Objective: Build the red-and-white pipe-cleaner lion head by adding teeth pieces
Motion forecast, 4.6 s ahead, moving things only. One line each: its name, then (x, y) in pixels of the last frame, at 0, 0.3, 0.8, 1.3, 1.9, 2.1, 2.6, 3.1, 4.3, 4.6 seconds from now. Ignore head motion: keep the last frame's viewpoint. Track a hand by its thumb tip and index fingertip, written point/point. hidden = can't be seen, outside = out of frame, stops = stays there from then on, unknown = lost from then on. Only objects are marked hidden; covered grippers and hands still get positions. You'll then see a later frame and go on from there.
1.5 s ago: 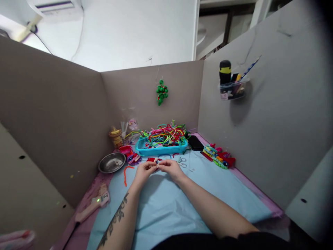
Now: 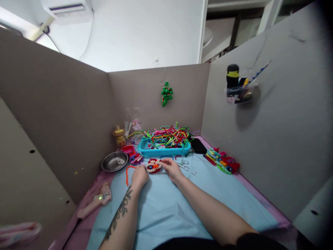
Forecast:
red-and-white pipe-cleaner lion head: (153, 166) (156, 164) (157, 163) (157, 160) (157, 159) (157, 158) (156, 158) (157, 155) (162, 157) (158, 155)
white zigzag pipe-cleaner teeth strip: (162, 161) (164, 161) (164, 156) (159, 163) (159, 164) (158, 164) (158, 165) (160, 162) (167, 167) (168, 171)
left hand: (146, 173)/(147, 170) (152, 168)/(152, 166) (154, 165)/(151, 160) (152, 164)/(153, 157) (154, 165)/(154, 156) (155, 165)/(153, 156) (151, 163)/(150, 157) (151, 163)/(148, 152) (155, 165)/(154, 156) (152, 163)/(150, 157)
right hand: (161, 164)/(163, 162) (164, 162)/(166, 161) (168, 159)/(170, 159) (166, 162)/(167, 163) (163, 164)/(165, 165) (163, 164)/(165, 165) (162, 166)/(163, 164) (167, 160)/(169, 160) (171, 159)/(173, 159) (170, 160)/(172, 160)

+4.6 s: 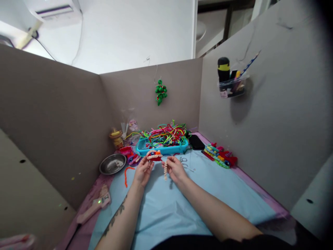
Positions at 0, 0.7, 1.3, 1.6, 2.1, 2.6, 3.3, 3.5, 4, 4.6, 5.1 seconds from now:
red-and-white pipe-cleaner lion head: (154, 156) (155, 160) stops
white zigzag pipe-cleaner teeth strip: (165, 170) (163, 172) (162, 163) (162, 163) (163, 163) (163, 162) (161, 162) (162, 161) (162, 162) (160, 160) (160, 158)
left hand: (149, 163)/(147, 157) (153, 163)/(153, 158) (160, 167)/(161, 160) (161, 168)/(162, 159) (163, 168)/(163, 159) (162, 168)/(162, 158) (162, 167)/(161, 158) (162, 167)/(161, 158) (163, 169)/(163, 158) (160, 167)/(158, 157) (159, 168)/(151, 158)
right hand: (167, 159)/(169, 159) (160, 165)/(162, 164) (163, 166)/(161, 168) (164, 167)/(163, 170) (165, 167)/(163, 168) (165, 166)/(163, 167) (164, 165)/(161, 164) stops

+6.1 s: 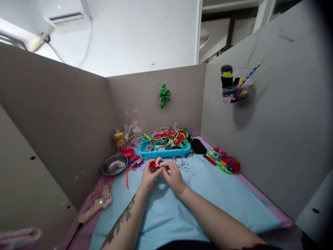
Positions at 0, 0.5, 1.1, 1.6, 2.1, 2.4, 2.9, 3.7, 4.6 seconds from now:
red-and-white pipe-cleaner lion head: (155, 165) (154, 163) (155, 165) (156, 165) (152, 161) (152, 162) (157, 162) (155, 159) (149, 159)
white zigzag pipe-cleaner teeth strip: (159, 165) (158, 169) (158, 168) (158, 169) (154, 172) (156, 171) (159, 176) (148, 172) (152, 170)
left hand: (162, 169)/(156, 162) (156, 167)/(151, 160) (159, 168)/(154, 161) (159, 169)/(155, 162) (147, 164)/(142, 153) (148, 164)/(145, 155) (156, 169)/(151, 157) (153, 165)/(145, 154) (151, 163)/(139, 154)
right hand: (165, 169)/(162, 167) (161, 173)/(159, 167) (163, 172)/(158, 169) (163, 172)/(157, 169) (161, 173)/(162, 167) (156, 178)/(156, 171) (163, 173)/(156, 168) (161, 173)/(156, 170) (157, 174)/(156, 174)

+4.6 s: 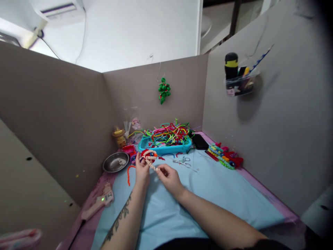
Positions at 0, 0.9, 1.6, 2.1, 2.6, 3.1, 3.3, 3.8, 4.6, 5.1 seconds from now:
red-and-white pipe-cleaner lion head: (149, 156) (155, 155) (155, 156) (153, 157) (154, 156) (158, 156) (160, 157) (162, 184) (158, 174) (159, 175)
white zigzag pipe-cleaner teeth strip: (153, 167) (154, 163) (155, 163) (153, 164) (155, 165) (158, 163) (161, 164) (169, 185) (162, 172) (163, 170)
left hand: (152, 160)/(140, 151) (154, 161)/(144, 152) (153, 164)/(148, 153) (152, 165)/(146, 155) (151, 165)/(147, 155) (153, 166)/(150, 154) (144, 158)/(153, 154) (159, 173)/(162, 169) (156, 167)/(156, 164) (157, 166)/(156, 172)
right hand: (158, 171)/(157, 171) (160, 165)/(159, 166) (162, 163)/(163, 164) (161, 165)/(161, 167) (163, 163)/(163, 165) (167, 160)/(169, 163) (168, 159)/(170, 160) (164, 177)/(165, 176) (164, 169)/(162, 169) (164, 165)/(163, 165)

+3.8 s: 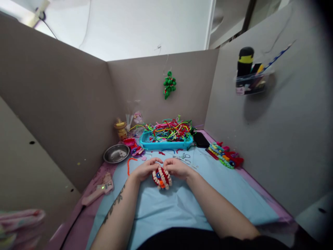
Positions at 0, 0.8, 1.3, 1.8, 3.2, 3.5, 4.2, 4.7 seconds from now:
red-and-white pipe-cleaner lion head: (162, 178) (157, 168) (158, 168) (154, 164) (150, 160) (151, 161) (160, 167) (160, 167)
white zigzag pipe-cleaner teeth strip: (169, 178) (162, 166) stops
left hand: (159, 166)/(162, 163) (157, 160)/(156, 158) (158, 160)/(156, 166) (150, 155)/(152, 156) (144, 148)/(147, 154) (146, 149)/(148, 155) (157, 159)/(157, 160) (158, 160)/(158, 158)
right hand: (164, 171)/(165, 170) (164, 163)/(162, 163) (165, 160)/(164, 159) (167, 155)/(168, 154) (166, 159)/(167, 157) (164, 162)/(166, 160) (165, 162)/(162, 162) (165, 162)/(160, 162)

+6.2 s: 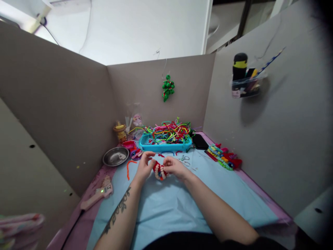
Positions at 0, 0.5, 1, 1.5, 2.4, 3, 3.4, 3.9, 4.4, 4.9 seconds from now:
red-and-white pipe-cleaner lion head: (160, 172) (163, 155) (162, 154) (163, 155) (162, 164) (160, 163) (157, 160) (158, 161) stops
white zigzag pipe-cleaner teeth strip: (163, 172) (166, 161) (164, 162) (164, 162) (167, 169) (165, 166) (162, 161) stops
left hand: (155, 160)/(153, 156) (159, 164)/(158, 152) (160, 163)/(156, 150) (161, 166)/(158, 150) (164, 171)/(161, 152) (167, 170)/(162, 154) (163, 164)/(158, 152) (164, 165)/(159, 152) (164, 166)/(160, 153) (164, 168)/(163, 155)
right hand: (163, 170)/(165, 165) (170, 157)/(172, 154) (169, 156)/(171, 154) (169, 157)/(172, 154) (166, 161)/(169, 159) (164, 161)/(167, 164) (164, 163)/(162, 161) (164, 160)/(164, 159) (165, 161)/(163, 160) (166, 164)/(166, 163)

